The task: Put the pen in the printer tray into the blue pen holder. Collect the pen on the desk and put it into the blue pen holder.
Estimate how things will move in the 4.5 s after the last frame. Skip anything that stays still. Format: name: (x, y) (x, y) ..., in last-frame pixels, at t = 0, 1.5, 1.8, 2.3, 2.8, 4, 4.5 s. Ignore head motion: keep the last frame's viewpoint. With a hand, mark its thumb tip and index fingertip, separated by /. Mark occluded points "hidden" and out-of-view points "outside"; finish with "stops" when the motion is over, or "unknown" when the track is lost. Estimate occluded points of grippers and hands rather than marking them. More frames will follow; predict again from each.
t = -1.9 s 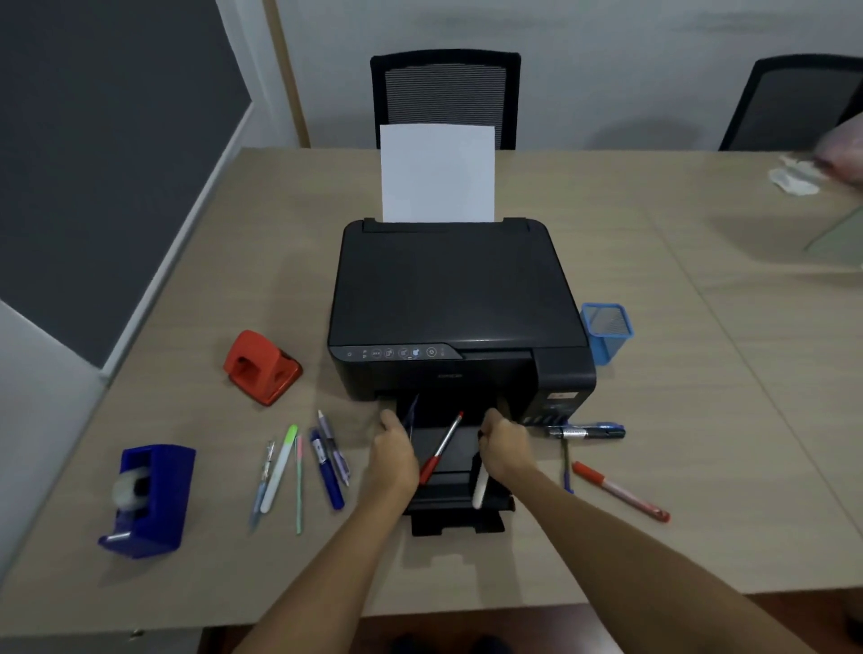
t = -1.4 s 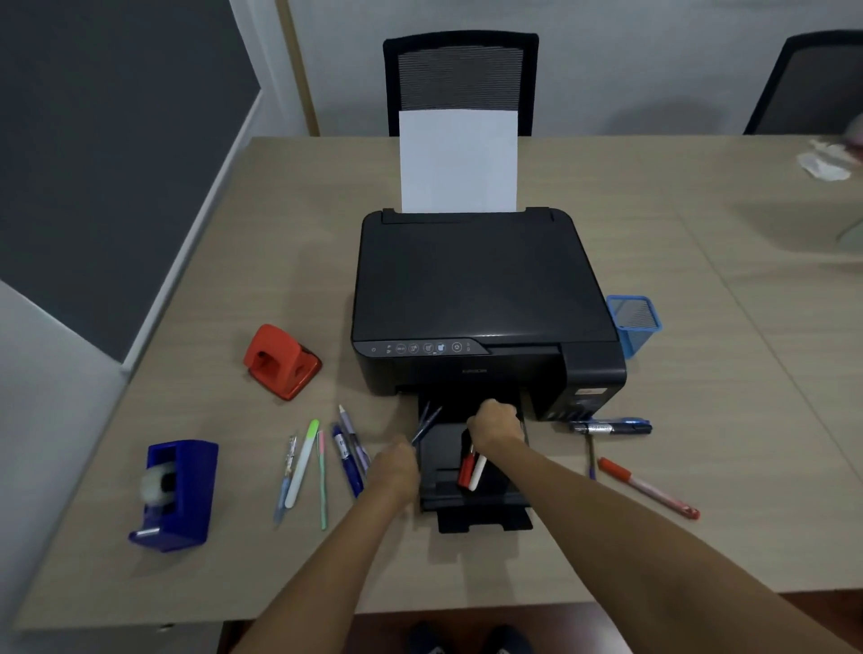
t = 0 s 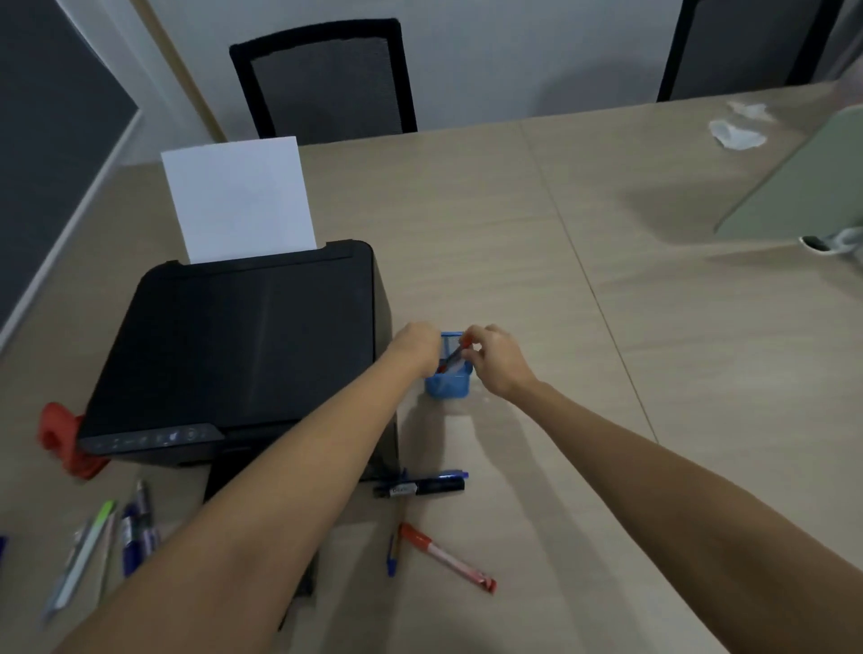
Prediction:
black marker: (421, 487) (473, 353) (462, 355) (465, 347) stops
thin blue ballpoint pen: (437, 476) (437, 476) (437, 476) (441, 476) (504, 401) hidden hidden
red and white marker: (446, 558) (446, 558) (446, 558) (465, 571) (445, 372) hidden (454, 343)
left hand: (433, 363)/(428, 352) (403, 364)/(404, 347) (426, 360)/(428, 356) (438, 572)/(444, 552) (408, 388)/(415, 384) (65, 453)/(71, 436) (25, 573)/(46, 563)
right hand: (469, 353)/(465, 346) (503, 344)/(491, 335) (477, 350)/(464, 342) (471, 489)/(468, 465) (540, 415)/(544, 417) (139, 337)/(133, 333) (102, 529)/(101, 534)

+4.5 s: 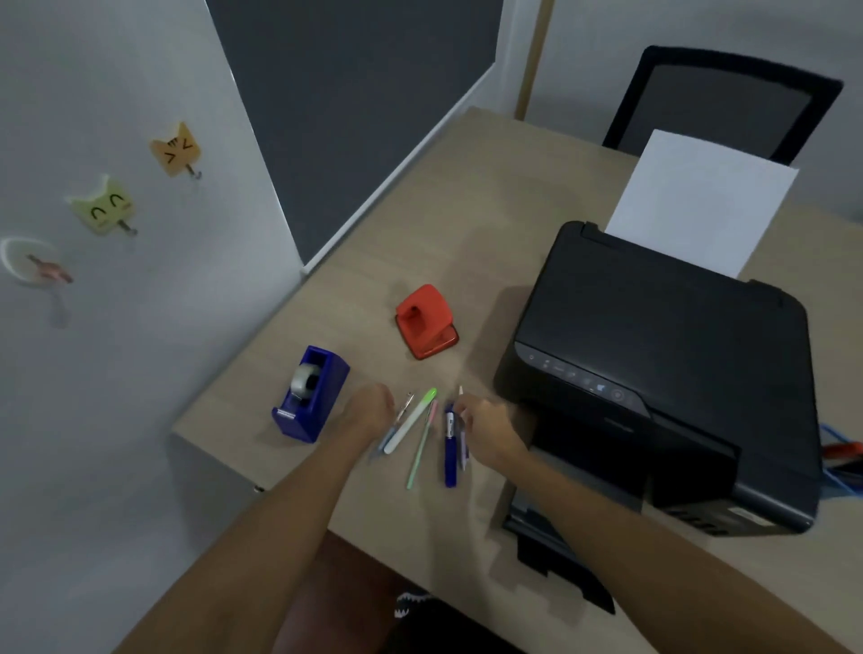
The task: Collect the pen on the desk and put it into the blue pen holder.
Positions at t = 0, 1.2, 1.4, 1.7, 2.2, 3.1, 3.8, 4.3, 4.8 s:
white-green highlighter and light blue pen bunch: (406, 422) (372, 366) (396, 384) (440, 417) (658, 310) outside outside outside outside
thin pink and green pencil: (422, 446) (422, 446) (422, 446) (441, 418) (571, 328) outside hidden hidden hidden
blue marker and purple pen bunch: (454, 440) (456, 435) (476, 399) (538, 372) outside outside (853, 433) stops
blue mesh pen holder: (839, 467) (839, 467) (839, 467) (839, 467) (839, 467) (839, 467) (839, 467) (854, 485) (837, 450)
left hand: (385, 409)/(389, 409) (377, 390)/(374, 394) (394, 408)/(390, 407) (436, 437)/(419, 428) (567, 315)/(576, 311) outside outside outside/(834, 401) (815, 383)/outside
right hand: (469, 416)/(457, 417) (459, 442)/(463, 427) (467, 415)/(471, 420) (531, 375)/(536, 384) outside outside outside outside outside/(848, 424)

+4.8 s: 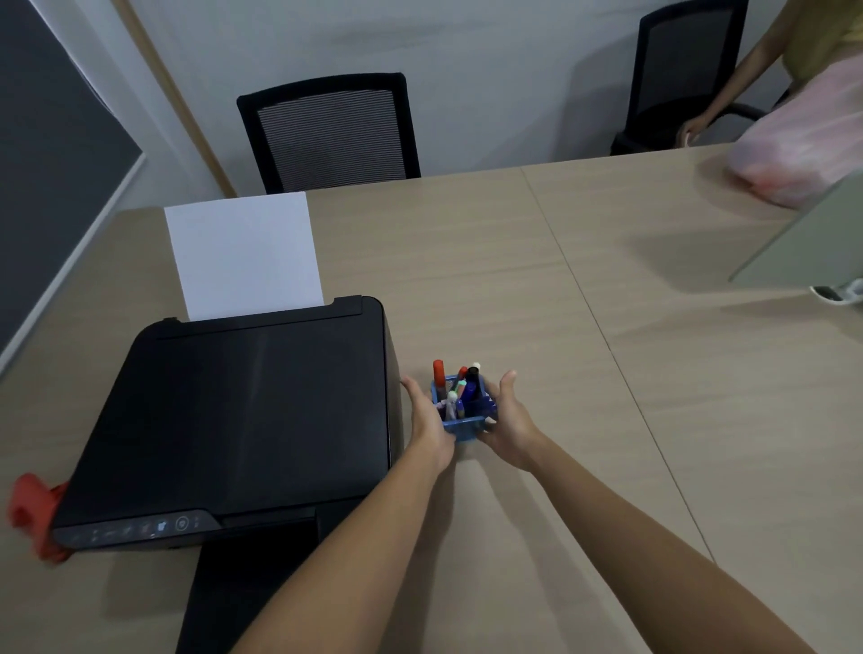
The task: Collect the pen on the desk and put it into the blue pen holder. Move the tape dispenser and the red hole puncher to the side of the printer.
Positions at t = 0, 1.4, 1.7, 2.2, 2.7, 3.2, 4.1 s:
blue tape dispenser: outside outside outside outside outside (320, 517) (463, 469)
red hole puncher: (36, 515) (36, 515) (36, 515) (39, 525) outside (404, 312) (508, 396)
blue mesh pen holder: (462, 411) hidden hidden hidden (445, 392) stops
left hand: (402, 373)/(458, 387) outside outside outside outside (303, 566)/(272, 524) (483, 462)/(457, 450)
right hand: (510, 371)/(468, 379) (110, 314)/(142, 337) outside (48, 523)/(55, 534) outside (436, 299)/(456, 308) (518, 406)/(528, 407)

